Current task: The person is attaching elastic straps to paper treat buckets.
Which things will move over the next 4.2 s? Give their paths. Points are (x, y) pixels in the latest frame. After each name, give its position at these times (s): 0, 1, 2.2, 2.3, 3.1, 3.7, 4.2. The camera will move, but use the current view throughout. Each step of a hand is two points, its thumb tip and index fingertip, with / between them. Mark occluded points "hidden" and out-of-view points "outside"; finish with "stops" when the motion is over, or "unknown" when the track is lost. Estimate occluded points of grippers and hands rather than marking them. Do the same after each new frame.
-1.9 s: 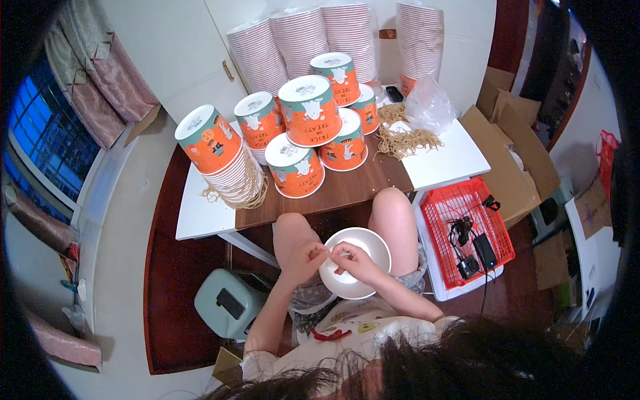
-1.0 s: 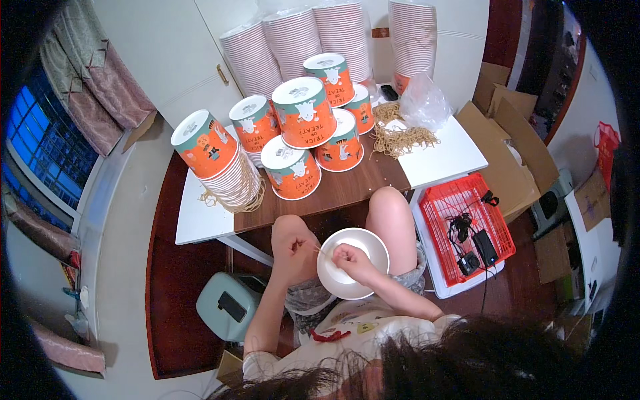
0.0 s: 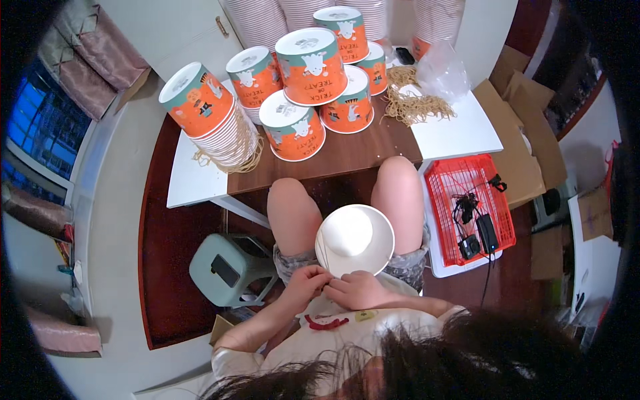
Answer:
orange paper treat bucket: (355, 242) (346, 250) (341, 259) (342, 260) (310, 241) (151, 60) (154, 72)
tan elastic strap: (324, 255) (308, 261) (324, 273) (324, 273) (303, 245) (163, 58) (159, 66)
left hand: (328, 272)/(330, 275) (306, 248)/(304, 253) (309, 246)/(306, 242) (309, 247)/(306, 242) (271, 218)/(267, 216) (118, 84)/(109, 75) (127, 80)/(121, 75)
right hand: (338, 296)/(331, 289) (325, 321)/(326, 318) (352, 321)/(344, 318) (353, 323)/(344, 320) (351, 271)/(342, 270) (204, 48)/(203, 40) (191, 43)/(199, 39)

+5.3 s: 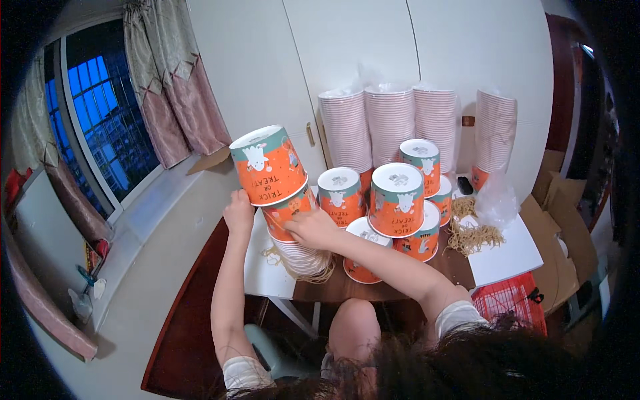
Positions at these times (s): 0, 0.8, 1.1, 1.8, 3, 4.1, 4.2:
orange paper treat bucket: (269, 166) (290, 201) stops
orange paper treat bucket: (396, 200) (396, 200) (396, 200) (403, 252) (431, 331) (417, 355) (417, 355)
left hand: (248, 199)/(244, 198) (292, 199)/(286, 183) (293, 207)/(286, 190) (367, 265)/(353, 230) (396, 340)/(395, 320) (411, 319)/(412, 317) (411, 319)/(411, 317)
right hand: (293, 232)/(292, 227) (312, 270)/(307, 262) (341, 241)/(334, 228) (454, 217)/(443, 216) (451, 297)/(447, 287) (423, 322)/(429, 315) (423, 322)/(429, 315)

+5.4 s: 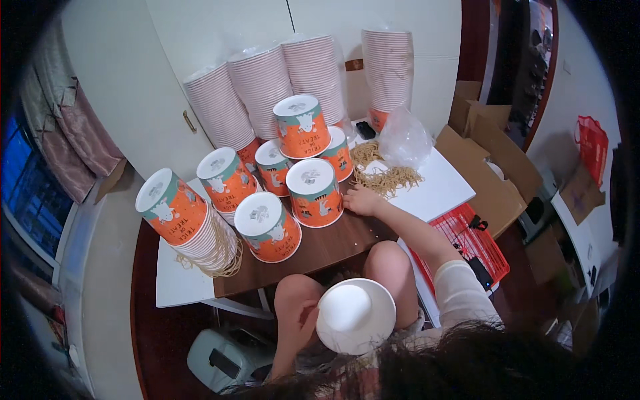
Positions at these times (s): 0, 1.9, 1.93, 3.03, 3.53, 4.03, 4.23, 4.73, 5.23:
tan elastic strap: hidden (363, 286) (364, 286) (365, 288) (338, 315) (336, 319) (336, 318) (333, 299) (332, 298)
left hand: (316, 311)/(314, 304) (321, 320)/(319, 307) (321, 320)/(319, 307) (319, 320)/(318, 308) (331, 323)/(335, 314) (330, 321)/(329, 318) (330, 321)/(329, 317) (321, 312)/(319, 307) (320, 311)/(320, 307)
right hand: (350, 205)/(350, 203) (336, 301)/(331, 301) (336, 301)/(331, 301) (336, 297)/(332, 300) (339, 317)/(334, 320) (340, 322)/(339, 316) (340, 321)/(339, 317) (335, 300)/(333, 303) (332, 294)/(337, 300)

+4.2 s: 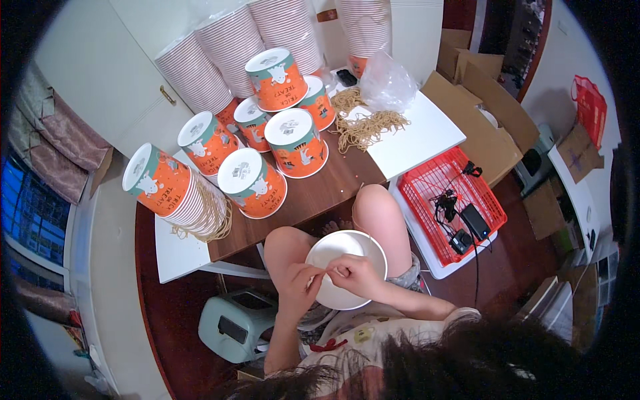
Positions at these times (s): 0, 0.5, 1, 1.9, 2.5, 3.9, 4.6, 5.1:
tan elastic strap: (326, 270) (322, 250) (321, 249) (356, 223) (344, 235) stops
left hand: (320, 274)/(318, 269) (310, 264)/(308, 259) (310, 263)/(309, 259) (313, 267)/(309, 255) (323, 288)/(308, 270) (321, 290)/(308, 272) (320, 290)/(308, 272) (306, 274)/(308, 264)
right hand: (330, 273)/(329, 268) (324, 251)/(323, 255) (322, 245)/(326, 251) (323, 246)/(319, 247) (318, 269)/(320, 267) (314, 272)/(316, 271) stops

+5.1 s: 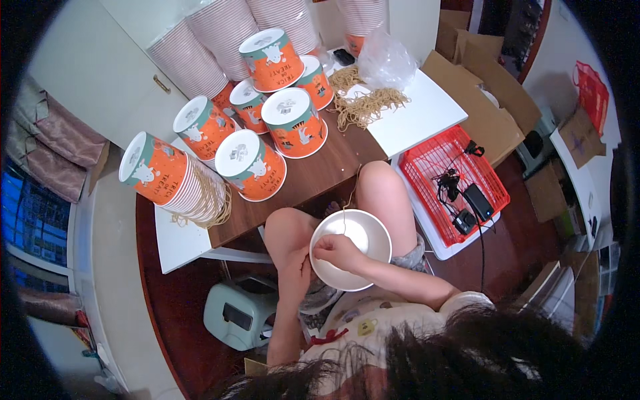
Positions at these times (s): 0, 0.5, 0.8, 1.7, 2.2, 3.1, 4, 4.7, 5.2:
tan elastic strap: (344, 215) (308, 251) (321, 247) (317, 239) (316, 237) (315, 249) stops
left hand: (307, 257)/(309, 246) (287, 256)/(289, 255) (301, 249)/(303, 247) (313, 246)/(316, 247) (309, 250)/(307, 249) (314, 260)/(312, 252) (309, 254)/(309, 249) stops
right hand: (315, 252)/(314, 251) (330, 260)/(328, 244) (341, 242)/(332, 236) (333, 240)/(334, 235) (319, 270)/(319, 266) (316, 253)/(317, 249) (316, 252)/(316, 248) (316, 254)/(318, 250) (320, 258)/(318, 254)

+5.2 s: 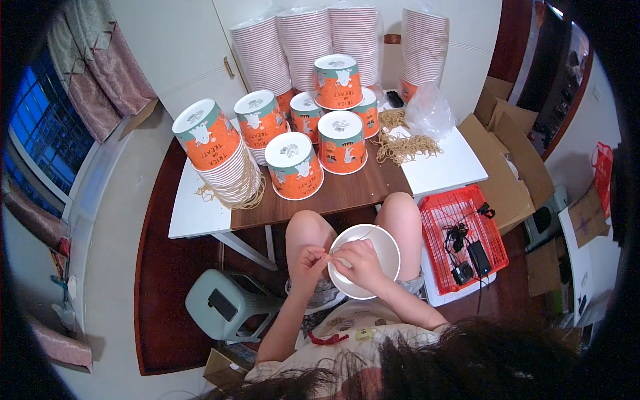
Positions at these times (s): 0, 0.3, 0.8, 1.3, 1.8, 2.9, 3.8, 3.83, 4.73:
tan elastic strap: (334, 254) (334, 253) (334, 251) (333, 253) (330, 254) (336, 258) (334, 263) (334, 263) (327, 275)
left hand: (326, 256)/(323, 251) (325, 256)/(322, 251) (330, 259)/(324, 249) (327, 254)/(323, 244) (314, 246)/(312, 243) (332, 262)/(331, 259) (328, 258)/(327, 257) (328, 259)/(327, 258) (326, 291)/(327, 292)
right hand: (337, 261)/(337, 257) (335, 263)/(334, 256) (338, 258)/(338, 253) (339, 256)/(339, 255) (338, 259)/(340, 259) (342, 262)/(342, 259) (342, 265)/(345, 263) (342, 266)/(345, 263) (333, 315)/(335, 309)

